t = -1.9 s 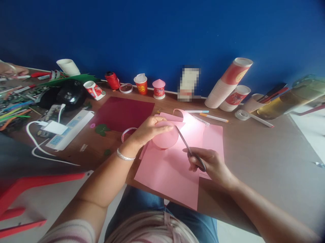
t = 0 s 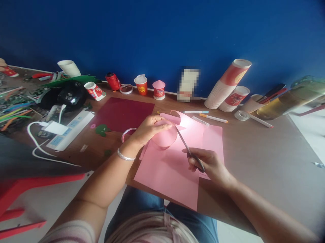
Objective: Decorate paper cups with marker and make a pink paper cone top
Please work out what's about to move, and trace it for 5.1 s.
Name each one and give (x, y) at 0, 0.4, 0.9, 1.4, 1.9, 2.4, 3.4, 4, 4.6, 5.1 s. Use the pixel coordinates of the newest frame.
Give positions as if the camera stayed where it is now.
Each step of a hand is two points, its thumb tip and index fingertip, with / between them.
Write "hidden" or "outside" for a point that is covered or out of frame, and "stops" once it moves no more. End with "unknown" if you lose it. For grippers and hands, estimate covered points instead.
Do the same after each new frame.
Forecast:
pink paper circle: (165, 135) (166, 137) (165, 136) (166, 136) (165, 134) (165, 136) (165, 135) (164, 135) (166, 137) (169, 144)
left hand: (174, 125)/(174, 127) (176, 128)/(174, 130) (174, 127)/(175, 127) (176, 128)/(174, 129) (174, 125)/(174, 125) (175, 127)/(174, 127) (174, 127)/(173, 128) (173, 125)/(175, 126) (176, 130)/(175, 130) (179, 135)/(179, 136)
right hand: (187, 157)/(181, 153) (187, 157)/(181, 153) (188, 156)/(182, 153) (187, 157)/(181, 153) (188, 156)/(182, 153) (187, 157)/(182, 154) (188, 156)/(183, 150) (193, 161)/(184, 156) (191, 160)/(182, 156) (189, 158)/(182, 154)

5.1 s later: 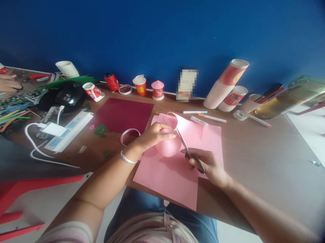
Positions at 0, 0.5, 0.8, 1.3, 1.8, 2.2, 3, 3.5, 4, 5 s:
black-handled scissors: (189, 153) (188, 153) (189, 153) (187, 154) (188, 153) (186, 153) (186, 155) (186, 154) (194, 145) (198, 138)
pink paper circle: (168, 144) (168, 144) (168, 144) (166, 146) (167, 143) (166, 146) (165, 147) (165, 147) (169, 142) (182, 114)
left hand: (178, 135)/(178, 136) (179, 135)/(169, 141) (177, 135)/(171, 141) (177, 140)/(176, 143) (175, 134)/(175, 137) (177, 138)/(176, 141) (177, 140)/(176, 144) (177, 140)/(175, 144) (177, 133)/(175, 137) (182, 116)/(179, 115)
right hand: (188, 159)/(181, 154) (187, 159)/(181, 154) (187, 159)/(181, 154) (185, 161)/(180, 155) (185, 159)/(181, 154) (186, 159)/(180, 152) (184, 160)/(179, 154) (184, 161)/(179, 154) (190, 151)/(186, 144) (193, 144)/(192, 136)

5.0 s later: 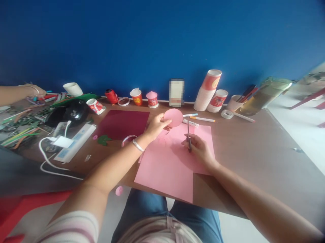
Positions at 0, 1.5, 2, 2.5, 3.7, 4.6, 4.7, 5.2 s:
black-handled scissors: (189, 137) (198, 187) (209, 168) (230, 127) (183, 123) (181, 123) (180, 123) (178, 124)
pink paper circle: (173, 118) hidden (159, 135) (176, 145) (177, 164) stops
large pink paper sheet: (167, 167) (186, 165) (189, 161) (176, 158) stops
right hand: (184, 142)/(184, 137) (207, 182)/(205, 186) (221, 161)/(224, 154) (237, 134)/(232, 129) (188, 128)/(183, 123) (188, 126)/(183, 122) (187, 123)/(182, 120) (183, 128)/(179, 123)

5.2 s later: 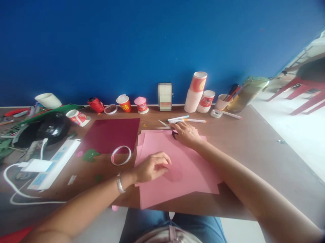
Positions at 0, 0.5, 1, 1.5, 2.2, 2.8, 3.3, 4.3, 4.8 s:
black-handled scissors: (171, 129) (186, 123) (181, 133) (183, 131) (184, 132) (186, 140) (186, 144) stops
pink paper circle: (173, 172) (166, 138) (170, 138) (170, 138) (168, 134) stops
left hand: (168, 169)/(168, 170) (163, 137)/(159, 143) (170, 136)/(171, 135) (165, 139)/(169, 138) (166, 134)/(165, 137) (163, 132)/(158, 139) (164, 132)/(163, 137) stops
right hand: (176, 133)/(172, 127) (180, 126)/(181, 120) (175, 140)/(177, 134) (176, 138)/(179, 134) (177, 138)/(183, 131) (181, 145)/(180, 138) (187, 149)/(182, 144) (187, 151)/(180, 146) (187, 151)/(180, 147)

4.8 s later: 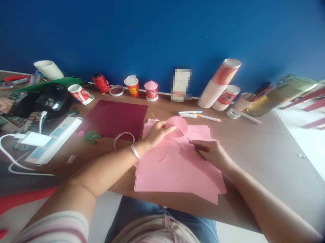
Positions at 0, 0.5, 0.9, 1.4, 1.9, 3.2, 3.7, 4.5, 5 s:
black-handled scissors: (192, 143) (192, 143) (192, 143) (192, 143) (193, 143) (192, 143) (193, 142) (203, 144) (202, 144)
pink paper circle: (176, 127) (176, 126) (176, 126) (176, 126) (175, 126) (176, 126) (174, 125) (178, 125) (177, 135)
left hand: (177, 127)/(174, 131) (178, 126)/(176, 129) (177, 126)/(176, 130) (177, 126)/(172, 132) (177, 124)/(173, 131) (178, 126)/(177, 130) (176, 125)/(177, 127) (179, 126)/(173, 127) (178, 138)/(172, 138)
right hand: (196, 149)/(188, 143) (197, 149)/(189, 143) (195, 150)/(188, 143) (197, 149)/(188, 143) (195, 150)/(188, 143) (194, 151)/(187, 144) (198, 148)/(190, 142) (210, 146)/(202, 138) (206, 143)/(201, 142)

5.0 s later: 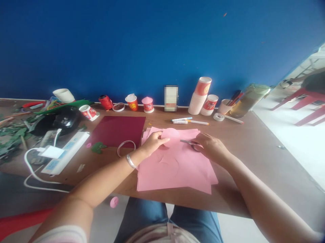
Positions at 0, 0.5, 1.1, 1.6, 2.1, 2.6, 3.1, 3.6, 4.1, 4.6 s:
pink paper circle: (171, 138) (169, 137) (169, 140) (168, 144) (169, 145) (172, 140) (170, 142) (169, 145) (169, 145) (168, 142)
left hand: (172, 139)/(167, 141) (170, 136)/(170, 136) (169, 134)/(166, 139) (171, 136)/(165, 140) (171, 139)/(169, 134) (170, 138)/(169, 132) (167, 137)/(167, 131) (166, 147)/(170, 139) (162, 141)/(167, 138) (161, 139)/(165, 137)
right hand: (197, 143)/(193, 143) (175, 141)/(177, 145) (173, 139)/(175, 142) (173, 139)/(176, 141) (172, 140)/(173, 136) (177, 136)/(177, 131) (182, 130)/(180, 134) (182, 136)/(182, 138) (183, 141)/(181, 138) (189, 137)/(186, 135)

